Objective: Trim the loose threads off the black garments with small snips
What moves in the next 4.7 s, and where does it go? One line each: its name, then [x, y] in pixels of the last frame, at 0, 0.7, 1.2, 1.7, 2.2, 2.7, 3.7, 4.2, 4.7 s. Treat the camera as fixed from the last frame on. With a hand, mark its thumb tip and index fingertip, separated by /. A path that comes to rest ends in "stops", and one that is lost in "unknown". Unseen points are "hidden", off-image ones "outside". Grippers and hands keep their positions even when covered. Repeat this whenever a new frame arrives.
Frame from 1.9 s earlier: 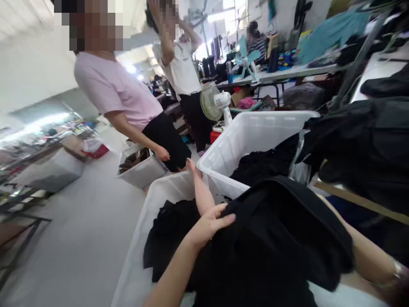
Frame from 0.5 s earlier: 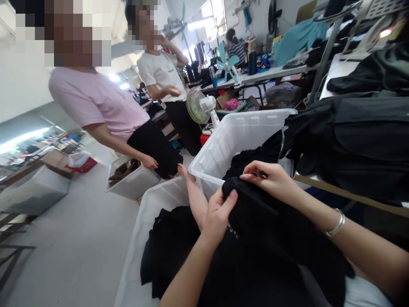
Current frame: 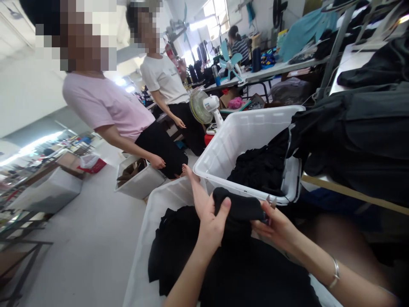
small thread snips: [268, 209] [272, 211] [273, 215] [267, 213] [267, 221] [263, 223] [279, 206] [289, 200] [297, 195]
black garment: [238, 217] [249, 226] [250, 232] [251, 234] [250, 239] [247, 241] [171, 237] stops
black garment: hidden hidden hidden hidden hidden hidden [250, 249] [294, 220] [276, 218]
left hand: [225, 198]/[224, 190] [247, 218]/[249, 207] [255, 224]/[253, 222] [248, 218]/[249, 218] [251, 224]/[251, 222] [247, 225]/[247, 225] [189, 244]/[225, 215] [259, 226]/[244, 201] [232, 202]/[237, 203]
right hand: [260, 203]/[255, 217] [252, 211]/[255, 222] [254, 209]/[256, 218] [264, 212]/[259, 214] [259, 220]/[256, 223] [252, 225]/[248, 221] [267, 207]/[258, 216] unknown

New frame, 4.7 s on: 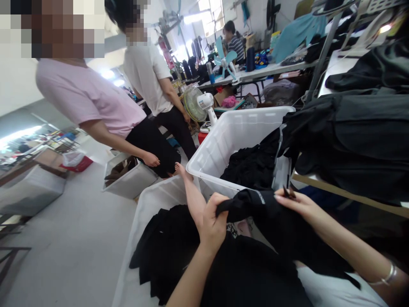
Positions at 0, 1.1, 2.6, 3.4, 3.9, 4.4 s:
small thread snips: [289, 194] [268, 224] [263, 207] [263, 215] [262, 219] hidden
black garment: [268, 217] [242, 230] [250, 233] [249, 232] [244, 239] [144, 237]
left hand: [225, 202]/[230, 203] [234, 210]/[239, 217] [246, 219]/[249, 216] [248, 216]/[252, 212] [242, 220]/[245, 219] [146, 219]/[142, 211]
right hand: [278, 195]/[273, 197] [251, 216]/[248, 222] [246, 206]/[252, 215] [254, 216]/[249, 212] [250, 215]/[247, 217] unknown

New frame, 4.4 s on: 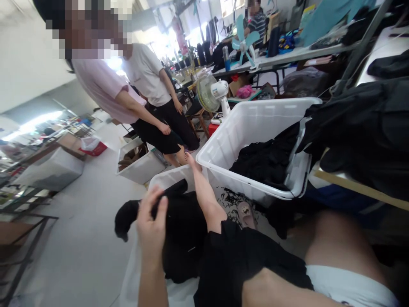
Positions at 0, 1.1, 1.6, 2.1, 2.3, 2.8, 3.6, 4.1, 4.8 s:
small thread snips: hidden [299, 198] [287, 175] [285, 207] [287, 207] [292, 210] [294, 206] [287, 215] hidden
black garment: [160, 217] [171, 223] [171, 223] [171, 223] [171, 223] [171, 223] [171, 223] [171, 223] hidden
black garment: hidden [261, 198] [282, 226] [250, 206] [243, 209] [264, 226] [267, 228] [264, 234] [164, 222]
left hand: [162, 201]/[157, 194] [239, 184]/[246, 182] [254, 182]/[232, 159] [232, 190]/[238, 190] [245, 212]/[223, 189] [246, 220]/[250, 230] [269, 215]/[274, 211] [273, 222]/[278, 221] [152, 197]/[132, 187]

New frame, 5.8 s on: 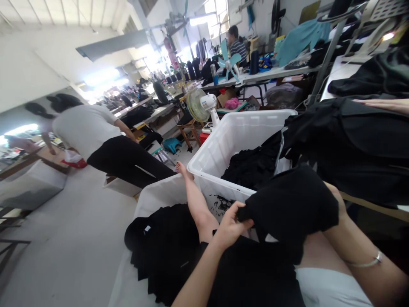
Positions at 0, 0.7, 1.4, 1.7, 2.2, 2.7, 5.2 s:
small thread snips: hidden [275, 211] [273, 209] [272, 209] [284, 203] [297, 197] [294, 222]
black garment: [291, 206] [251, 216] [278, 221] [247, 205] [282, 217] [245, 202] [249, 228]
left hand: [256, 222]/[253, 207] [238, 199]/[241, 188] [248, 207]/[247, 204] [247, 209]/[253, 204] [259, 223]/[252, 204] [221, 185]/[208, 169] unknown
right hand: [306, 176]/[307, 188] [262, 211]/[255, 208] unknown

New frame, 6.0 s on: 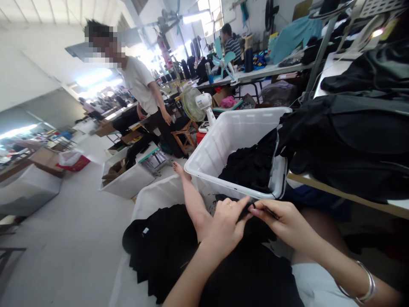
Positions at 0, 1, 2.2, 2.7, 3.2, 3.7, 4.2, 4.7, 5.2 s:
small thread snips: [270, 212] hidden hidden hidden [314, 183] [287, 215] [279, 213] [265, 231] [269, 210]
black garment: [252, 226] [253, 230] [166, 220] [158, 236] stops
black garment: hidden hidden hidden [252, 230] [266, 220] [259, 211] [251, 218] [248, 229] [246, 221]
left hand: [249, 215]/[251, 200] [249, 220]/[251, 218] [132, 208]/[110, 205] [187, 229]/[232, 205] unknown
right hand: [252, 210]/[254, 219] [265, 207]/[261, 208] outside [280, 196]/[277, 200] [300, 182]/[296, 187] [268, 215]/[266, 204] [258, 212]/[265, 216] [254, 227]/[250, 228] [254, 211]/[251, 211]

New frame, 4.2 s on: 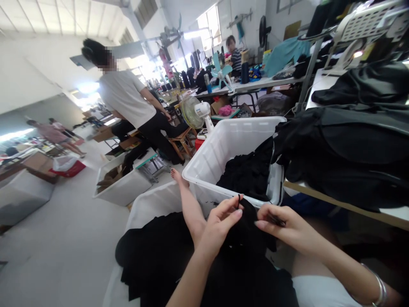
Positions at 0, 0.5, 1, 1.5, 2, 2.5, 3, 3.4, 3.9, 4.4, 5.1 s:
small thread snips: [277, 221] [263, 240] [267, 218] [263, 224] [257, 225] [261, 227] [266, 230] [264, 232] [264, 225] [264, 219] [287, 188]
black garment: [249, 226] [247, 239] [244, 230] [237, 229] [241, 237] [245, 237] [243, 247] [243, 248] [174, 230] [153, 248] [153, 248]
black garment: hidden hidden hidden hidden hidden hidden hidden hidden hidden [234, 256] [252, 211]
left hand: [242, 211]/[243, 197] [255, 223]/[256, 235] [241, 219]/[250, 211] [233, 207]/[238, 211] [248, 221]/[248, 218] [243, 225]/[241, 221] [249, 233]/[249, 229] [250, 235]/[251, 229] [128, 221]/[115, 221] [193, 231]/[216, 222] unknown
right hand: [256, 221]/[263, 224] [253, 236]/[248, 238] [252, 220]/[249, 219] [246, 224]/[241, 206] [246, 226]/[235, 212] [258, 217]/[252, 219] [251, 228]/[251, 236] [251, 233]/[246, 232] outside/[237, 278] [252, 229]/[249, 226] [267, 187]/[266, 184]

